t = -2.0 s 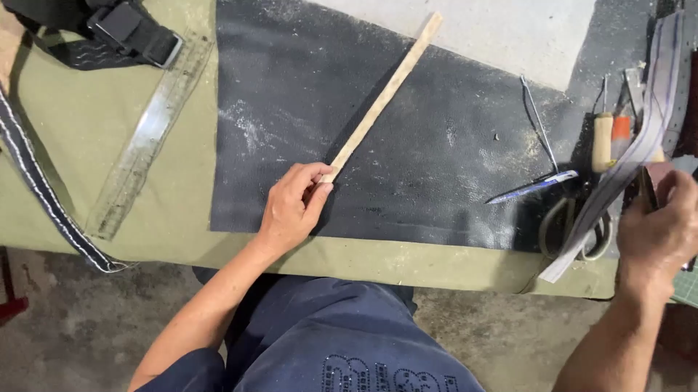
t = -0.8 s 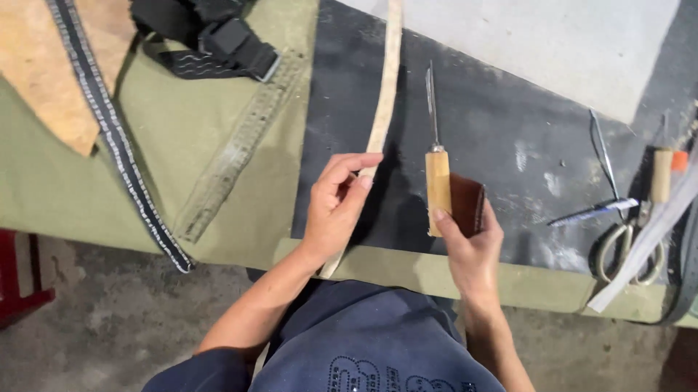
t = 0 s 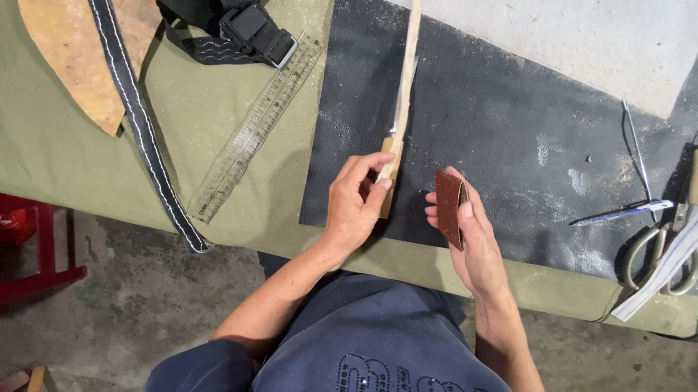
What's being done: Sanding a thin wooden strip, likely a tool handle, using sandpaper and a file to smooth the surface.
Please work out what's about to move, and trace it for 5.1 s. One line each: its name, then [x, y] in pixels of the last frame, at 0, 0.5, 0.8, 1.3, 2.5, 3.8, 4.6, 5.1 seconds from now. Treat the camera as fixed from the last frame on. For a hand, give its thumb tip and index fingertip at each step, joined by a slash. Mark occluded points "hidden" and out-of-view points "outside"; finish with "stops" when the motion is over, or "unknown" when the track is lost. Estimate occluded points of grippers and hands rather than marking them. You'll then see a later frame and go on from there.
thin pale wooden strip: [398, 136] [396, 128] [414, 119] [409, 119] [407, 105] [412, 102] [369, 210] [417, 134]
folded reddish-brown sandpaper: [449, 207] [428, 194] [428, 188] [407, 192] [424, 138] [399, 150] [451, 169] [407, 184]
left hand: [388, 181]/[393, 158] [382, 187]/[371, 167] [381, 185]/[391, 175] [376, 193]/[368, 160] [371, 191]/[361, 168] [373, 192]/[363, 176] [346, 230]/[344, 211] [363, 198]/[361, 176]
right hand: [468, 203]/[451, 172] [427, 184]/[445, 154] [415, 180]/[424, 170] [392, 174]/[404, 174] [410, 115]/[428, 125] [385, 130]/[413, 134] [441, 147]/[459, 162] [396, 166]/[416, 175]

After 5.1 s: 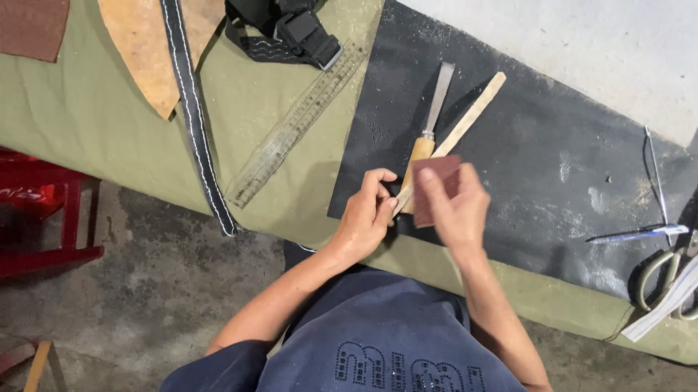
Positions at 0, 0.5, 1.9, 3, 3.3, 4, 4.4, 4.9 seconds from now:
thin pale wooden strip: [449, 143] [445, 119] [410, 178] [395, 191] [390, 177] [413, 157] [448, 111] [412, 167]
folded reddish-brown sandpaper: [434, 189] [445, 160] [448, 152] [422, 175] [434, 160] [449, 143] [433, 157] [442, 144]
left hand: [392, 199]/[391, 178] [387, 194]/[384, 180] [387, 196]/[384, 187] [380, 200]/[377, 190] [371, 198]/[367, 181] [395, 176]/[392, 163] [396, 177]/[394, 166] [397, 178]/[395, 170]
right hand: [425, 171]/[442, 182] [432, 144]/[453, 148] [420, 143]/[446, 146] [410, 154]/[432, 156] [419, 147]/[442, 151] [437, 125]/[459, 132] [430, 133]/[452, 140] [428, 128]/[450, 136]

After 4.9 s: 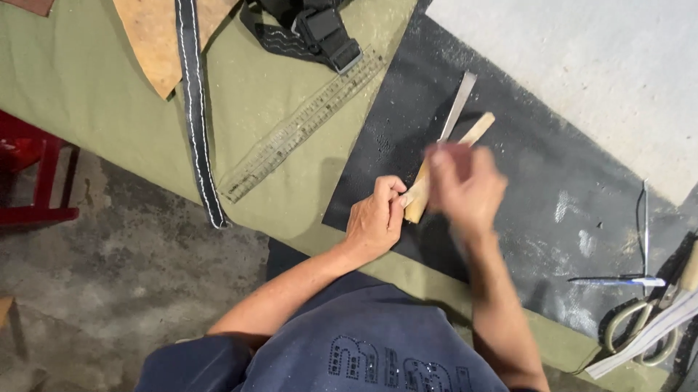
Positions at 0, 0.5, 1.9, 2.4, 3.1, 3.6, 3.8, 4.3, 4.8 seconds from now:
thin pale wooden strip: [417, 192] [426, 180] [427, 176] [409, 189] [440, 176] [433, 176] [423, 197] [428, 184] [419, 186]
folded reddish-brown sandpaper: [449, 172] [486, 139] [522, 161] [452, 156] [481, 157] [487, 141] [446, 187] [476, 151] [454, 172]
left hand: [399, 200]/[398, 192] [393, 207]/[395, 202] [387, 212]/[388, 203] [381, 211]/[386, 198] [413, 201]/[411, 186] [409, 197]/[405, 185] [411, 194]/[414, 187] [409, 197]/[406, 184] [404, 198]/[403, 185]
right hand: [438, 154]/[458, 165] [470, 124]/[498, 136] [513, 142]/[524, 162] [446, 140]/[463, 159] [465, 143]/[487, 165] [474, 120]/[495, 143] [445, 162]/[459, 179] [469, 135]/[483, 157] [456, 152]/[467, 165]

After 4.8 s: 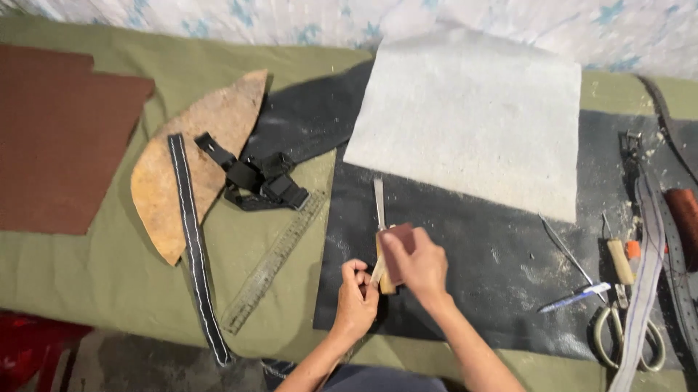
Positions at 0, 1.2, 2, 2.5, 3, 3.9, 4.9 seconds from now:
thin pale wooden strip: [378, 270] [378, 274] [382, 271] [387, 257] [385, 256] [378, 270] [380, 267]
folded reddish-brown sandpaper: [397, 250] [390, 256] [397, 239] [420, 225] [416, 249] [397, 264] [399, 232]
left hand: [371, 284]/[366, 274] [373, 284]/[365, 277] [372, 282]/[366, 275] [372, 283]/[368, 276] [374, 280]/[372, 271] [373, 274]/[376, 293] [370, 276]/[374, 294]
right hand: [390, 236]/[406, 243] [376, 246]/[402, 253] [382, 229]/[405, 237] [405, 214]/[427, 223] [410, 228]/[414, 236] [382, 251]/[401, 254] [387, 222]/[411, 223]

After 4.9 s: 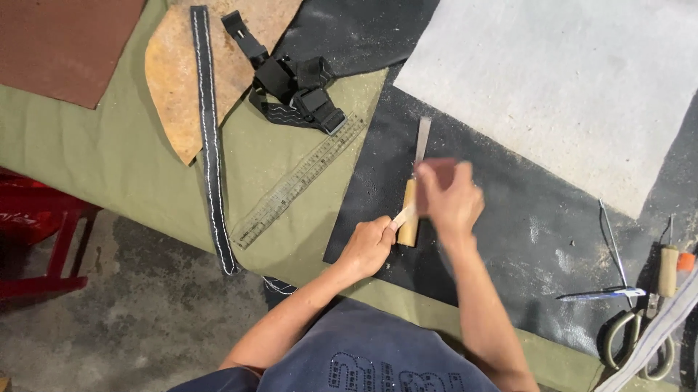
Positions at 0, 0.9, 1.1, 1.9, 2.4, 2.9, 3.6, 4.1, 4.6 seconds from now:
folded reddish-brown sandpaper: [435, 183] [428, 179] [448, 173] [433, 175] [442, 157] [458, 164] [425, 217] [436, 204] [430, 188]
left hand: [392, 222]/[391, 241] [385, 231]/[387, 250] [385, 231]/[388, 249] [385, 231]/[389, 249] [386, 232]/[388, 249] [384, 234]/[387, 251] [391, 233]/[395, 250] [402, 215]/[403, 235] [397, 223]/[397, 243]
right hand: [425, 169]/[451, 176] [416, 166]/[442, 176] [433, 154]/[455, 165] [421, 164]/[449, 174] [433, 146]/[457, 157] [448, 147]/[469, 160] [418, 191]/[441, 198] [427, 184]/[447, 194] [420, 173]/[444, 181]

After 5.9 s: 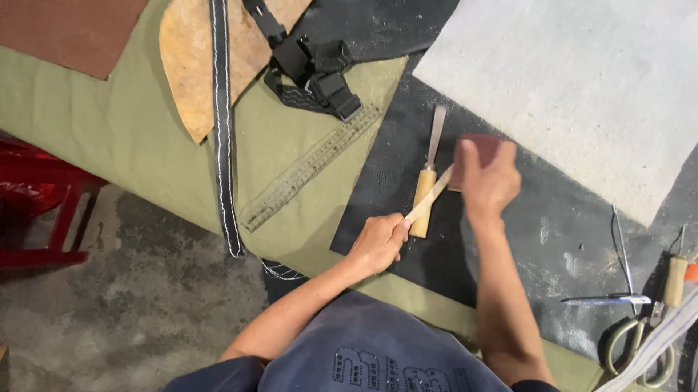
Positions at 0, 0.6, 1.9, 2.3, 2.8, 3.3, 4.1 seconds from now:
thin pale wooden strip: [429, 198] [431, 189] [413, 216] [416, 198] [425, 201] [437, 178] [438, 182]
folded reddish-brown sandpaper: [473, 160] [482, 188] [438, 208] [450, 172] [465, 183] [434, 210] [433, 219]
left hand: [405, 225]/[404, 243] [409, 219]/[409, 238] [403, 220]/[399, 231] stops
right hand: [462, 150]/[487, 160] [488, 172]/[492, 176] [427, 189]/[448, 200] [436, 153]/[463, 162] [444, 162]/[468, 173] [423, 186]/[448, 193] [420, 193]/[442, 198]

